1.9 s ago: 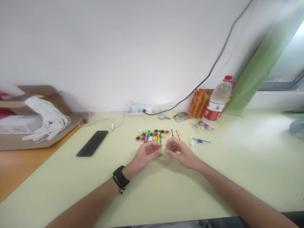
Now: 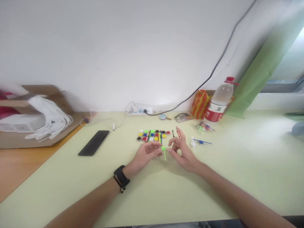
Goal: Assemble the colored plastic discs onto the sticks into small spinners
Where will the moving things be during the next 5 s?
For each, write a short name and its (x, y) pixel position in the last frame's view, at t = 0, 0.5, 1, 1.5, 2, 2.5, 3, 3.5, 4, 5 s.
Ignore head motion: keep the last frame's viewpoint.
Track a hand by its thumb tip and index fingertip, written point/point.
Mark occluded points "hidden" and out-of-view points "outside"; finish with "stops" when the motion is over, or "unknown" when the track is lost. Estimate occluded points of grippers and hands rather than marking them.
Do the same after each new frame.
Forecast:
right hand: (170, 149)/(169, 142) (169, 148)/(173, 151) (172, 144)/(174, 146) (168, 150)/(169, 150) (169, 153)/(166, 144) (169, 149)/(175, 154) (167, 153)/(168, 154) (172, 151)/(179, 164) (166, 152)/(166, 150) (169, 147)/(172, 150)

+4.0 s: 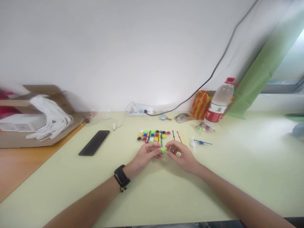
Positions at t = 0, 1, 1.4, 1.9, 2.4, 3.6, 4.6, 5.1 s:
right hand: (167, 152)/(167, 150) (170, 147)/(173, 150) (167, 153)/(166, 152) (171, 148)/(171, 153) (167, 151)/(168, 149) (167, 152)/(165, 148) (167, 151)/(166, 148) (171, 151)/(168, 140)

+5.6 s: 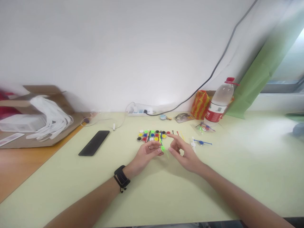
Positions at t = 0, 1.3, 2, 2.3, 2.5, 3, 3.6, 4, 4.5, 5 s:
right hand: (171, 149)/(167, 137) (168, 155)/(161, 145) (172, 145)/(177, 152) (167, 152)/(168, 151) (167, 153)/(166, 151) (173, 148)/(173, 155) (167, 152)/(167, 150) (168, 151)/(166, 144) (171, 147)/(178, 155) (167, 152)/(166, 150)

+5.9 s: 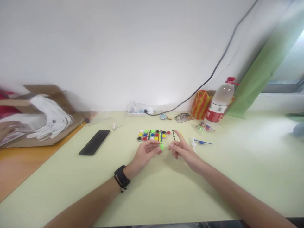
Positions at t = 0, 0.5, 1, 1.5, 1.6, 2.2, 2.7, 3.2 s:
green disc-and-stick spinner: (162, 146) (163, 148) (164, 149) (164, 149) (163, 149) (164, 150) (165, 150) (196, 128)
left hand: (162, 149)/(160, 144) (162, 149)/(161, 145) (164, 151)/(163, 147) (163, 150)/(162, 147) (163, 151)/(162, 146) (165, 152)/(164, 148) (165, 151)/(164, 148) (165, 153)/(165, 152)
right hand: (171, 144)/(169, 135) (172, 141)/(176, 146) (167, 151)/(166, 147) (173, 142)/(181, 159) (172, 143)/(179, 155) (167, 151)/(167, 149) (169, 155)/(167, 154) (197, 130)/(198, 132)

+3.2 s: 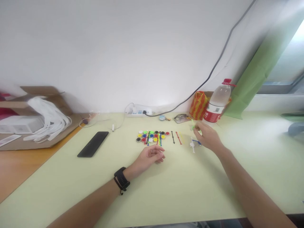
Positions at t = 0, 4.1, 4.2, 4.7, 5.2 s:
green disc-and-stick spinner: (195, 129) (199, 138) stops
left hand: (164, 154)/(164, 153) (181, 114)/(180, 95) (184, 117)/(184, 98) (185, 120)/(187, 102) (186, 120)/(182, 99)
right hand: (195, 131)/(196, 133) (161, 109)/(160, 96) (159, 113)/(160, 96) unknown

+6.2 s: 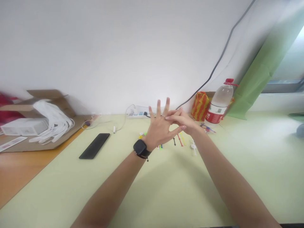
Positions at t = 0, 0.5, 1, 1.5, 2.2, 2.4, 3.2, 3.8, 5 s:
yellow plastic disc: hidden hidden hidden hidden (165, 138) (166, 139) (160, 130) (161, 128) (163, 126)
yellow plastic stick: (183, 140) (183, 140) (183, 140) (183, 140) (183, 140) (186, 140) (179, 124) (157, 123) (162, 122)
left hand: (187, 130)/(184, 109) (187, 129)/(186, 110) (185, 128)/(187, 112) (184, 129)/(186, 112) (164, 140)/(165, 139) (165, 140)/(166, 139) (162, 136)/(162, 131) (163, 135)/(166, 128) (165, 131)/(165, 127)
right hand: (165, 118)/(164, 118) (167, 118)/(164, 118) (168, 118)/(166, 117) (172, 111)/(170, 118) (186, 140)/(185, 138) (185, 140)/(185, 139) (177, 127)/(176, 123) (166, 124)/(163, 126) (167, 123)/(167, 122)

